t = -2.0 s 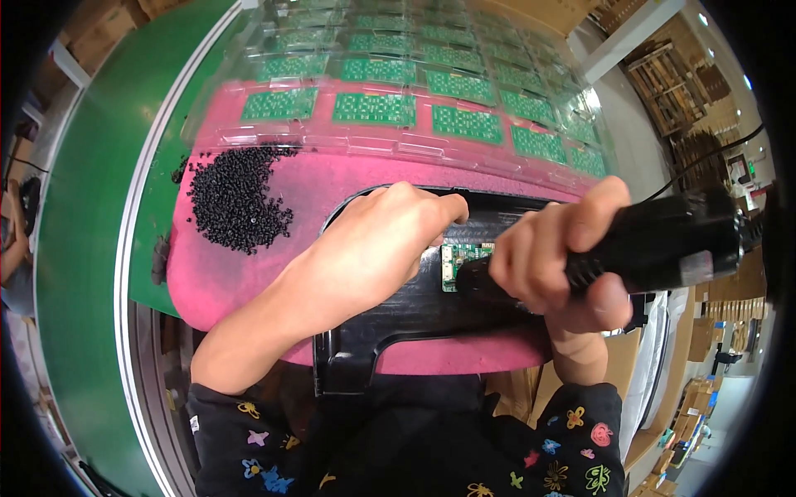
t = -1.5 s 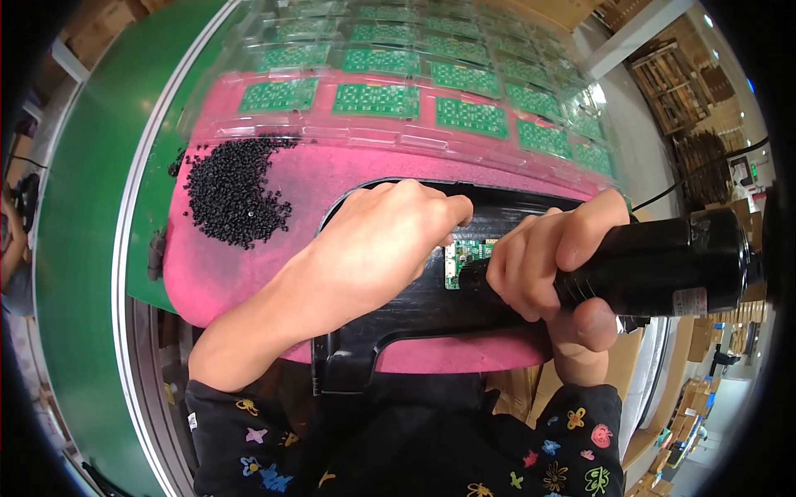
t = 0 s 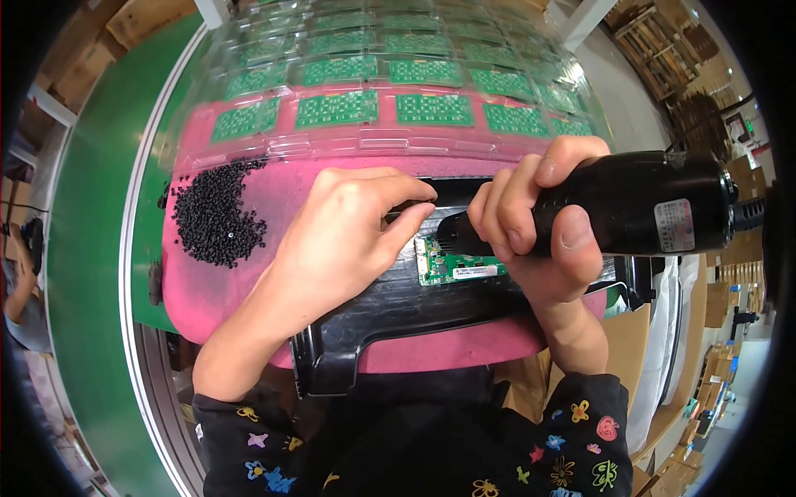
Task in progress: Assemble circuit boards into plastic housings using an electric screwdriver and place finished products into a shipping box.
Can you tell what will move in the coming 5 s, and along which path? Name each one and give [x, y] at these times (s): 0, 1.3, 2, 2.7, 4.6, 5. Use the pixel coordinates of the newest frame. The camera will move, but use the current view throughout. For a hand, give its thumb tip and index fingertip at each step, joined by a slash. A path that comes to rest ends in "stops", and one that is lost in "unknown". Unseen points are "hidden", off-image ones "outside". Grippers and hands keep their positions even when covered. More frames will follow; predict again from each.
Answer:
black electric screwdriver: [597, 209] [659, 241] [642, 247] [583, 170] [575, 101] [575, 101]
black plastic housing: [448, 286] [448, 286] [448, 286] [465, 266] hidden [81, 361]
green circuit board: [458, 262] [458, 262] [458, 262] [459, 258] hidden [84, 365]
black plastic housing: hidden hidden hidden hidden [730, 323] [640, 266]
left hand: [422, 205]/[425, 193] [442, 266]/[450, 206] [354, 158]/[318, 104] [375, 208]/[380, 185] unknown
right hand: [578, 216]/[545, 159] [686, 267]/[641, 205] [648, 254]/[623, 210] [626, 130]/[607, 126] [738, 360]/[734, 362] [702, 319]/[694, 301]

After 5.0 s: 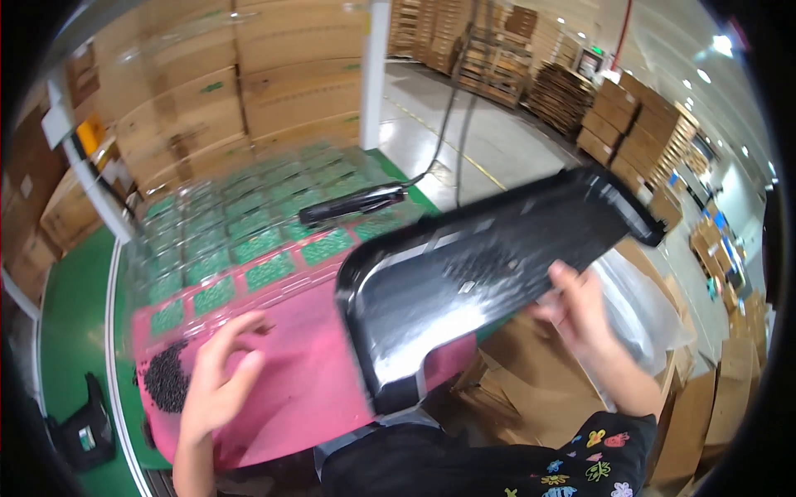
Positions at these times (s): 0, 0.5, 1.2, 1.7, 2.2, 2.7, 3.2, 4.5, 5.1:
black electric screwdriver: [353, 205] [353, 205] [353, 205] [353, 205] [353, 205] [353, 205] [353, 205] [353, 205] [332, 172]
black plastic housing: [479, 273] [319, 372] [337, 376] [320, 371] stops
green circuit board: [153, 212] [153, 212] [161, 231] [172, 255] [306, 329] [303, 349] [311, 373] [296, 359] [296, 359]
left hand: [259, 360]/[255, 318] [255, 352]/[243, 345] [276, 358]/[267, 348] [195, 321]/[142, 290] [272, 355]/[285, 308] [274, 382]/[269, 337] [286, 403]/[274, 369] [161, 368]/[149, 358] [159, 359]/[155, 353]
right hand: [556, 263]/[546, 256] [310, 319]/[334, 332] [153, 229]/[155, 203] [212, 295]/[176, 243] [334, 335]/[294, 288] [337, 353]/[316, 312] [346, 370]/[326, 339] [341, 218]/[336, 205] [313, 181]/[320, 162]

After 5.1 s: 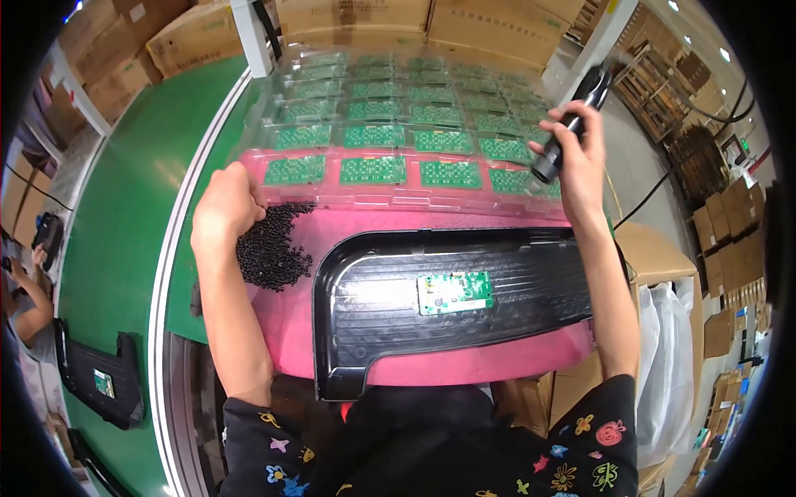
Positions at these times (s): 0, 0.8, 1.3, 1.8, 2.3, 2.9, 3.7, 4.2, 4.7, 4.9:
black electric screwdriver: [571, 124] [539, 208] [579, 228] [573, 232] [593, 217] [566, 207] [575, 248] [585, 271] [585, 290] [586, 291]
left hand: [256, 217]/[255, 209] [443, 248]/[445, 233] [443, 268]/[443, 257] [444, 276]/[445, 252] [422, 247]/[429, 236] [400, 289]/[402, 289] [451, 291]/[446, 280] [449, 304]/[448, 285] [453, 307]/[454, 294] [454, 308]/[454, 298]
right hand: [557, 122]/[567, 108] [563, 177]/[553, 178] [632, 197]/[610, 175] [621, 207]/[600, 182] [608, 204]/[584, 179] [557, 186]/[546, 175] [630, 223]/[599, 199] [653, 266]/[633, 226] [648, 308]/[637, 246] [648, 314]/[635, 249]

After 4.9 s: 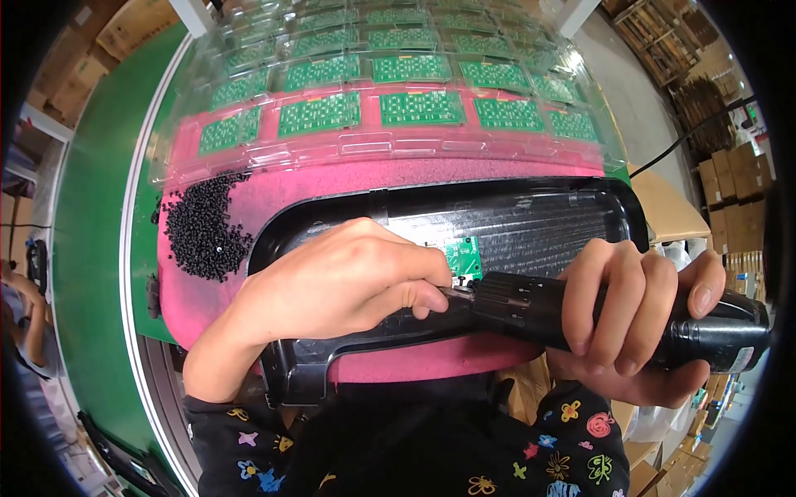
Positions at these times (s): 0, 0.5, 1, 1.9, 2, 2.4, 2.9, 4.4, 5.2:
black electric screwdriver: [616, 319] [642, 235] [646, 248] [614, 266] [611, 262] [567, 226] [544, 133] [558, 211] [535, 151]
green circuit board: [456, 260] [456, 260] [456, 260] [456, 260] [456, 260] [456, 260] [456, 260] [456, 260] [441, 276]
left hand: [431, 304]/[431, 291] [398, 233]/[405, 222] [397, 226]/[384, 221] [418, 268]/[415, 247] [415, 259]/[413, 241] [387, 190]/[374, 187] [369, 200]/[351, 188] [375, 189]/[370, 171] [343, 221]/[338, 207]
right hand: [689, 392]/[701, 286] [608, 285]/[592, 187] [589, 342]/[576, 240] [691, 328]/[698, 233] [688, 331]/[698, 231] [516, 277]/[533, 163] [377, 211]/[408, 154] [366, 320]/[396, 243] [656, 342]/[671, 272]

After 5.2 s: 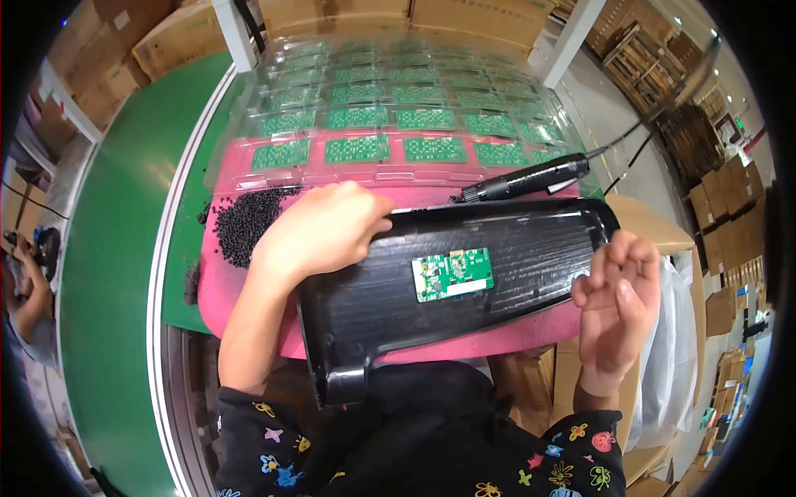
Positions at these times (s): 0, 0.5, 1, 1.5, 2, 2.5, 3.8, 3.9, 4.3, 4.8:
black plastic housing: [454, 283] [104, 221] [104, 294] [97, 299] stops
green circuit board: [453, 275] [116, 256] [101, 300] [97, 305] [97, 305] hidden hidden hidden hidden hidden
clear plastic tray: [396, 112] [396, 112] [377, 99] [374, 82] outside [642, 50] [678, 439] [676, 440] [605, 467] [562, 483]
left hand: [378, 227]/[374, 218] [116, 336]/[104, 306] [90, 332]/[95, 323] [102, 349]/[91, 337] [161, 341]/[162, 338] [323, 255]/[319, 209] [499, 320]/[497, 304] [500, 323]/[497, 309] [498, 325]/[498, 326] [505, 340]/[503, 341]
right hand: [623, 285]/[627, 239] [586, 259]/[599, 227] [479, 181]/[475, 147] [478, 132]/[474, 89] outside unknown

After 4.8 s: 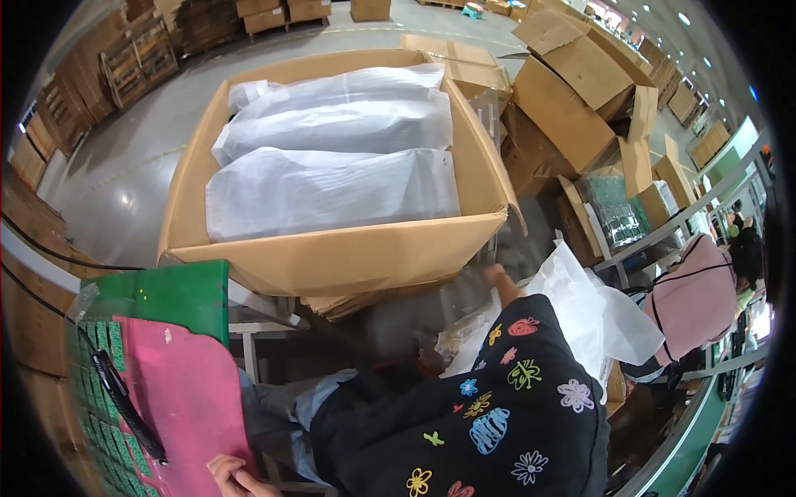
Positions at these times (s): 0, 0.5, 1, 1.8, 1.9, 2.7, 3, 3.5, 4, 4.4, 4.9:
white foam wrapping sheet: [330, 193] [330, 193] [330, 193] [295, 191] [287, 190] [283, 109] [215, 226] stops
black plastic housing: hidden hidden hidden hidden hidden [305, 207] [292, 196] [359, 178] [340, 148] [321, 120] [293, 79]
left hand: [245, 467]/[248, 464] [248, 466]/[250, 462] [263, 463]/[263, 457] [272, 459]/[269, 455] [272, 460]/[269, 456] [272, 466]/[270, 462] [274, 461]/[270, 456] [271, 449]/[265, 446] outside outside outside
right hand: [460, 296]/[464, 291] [423, 346]/[411, 343] [338, 225]/[321, 191] [348, 75]/[342, 83] [338, 74]/[336, 76] [365, 69]/[379, 65] [319, 182]/[307, 149] [269, 235]/[261, 219] [247, 244]/[239, 228] [324, 181]/[322, 166] outside/[332, 3]

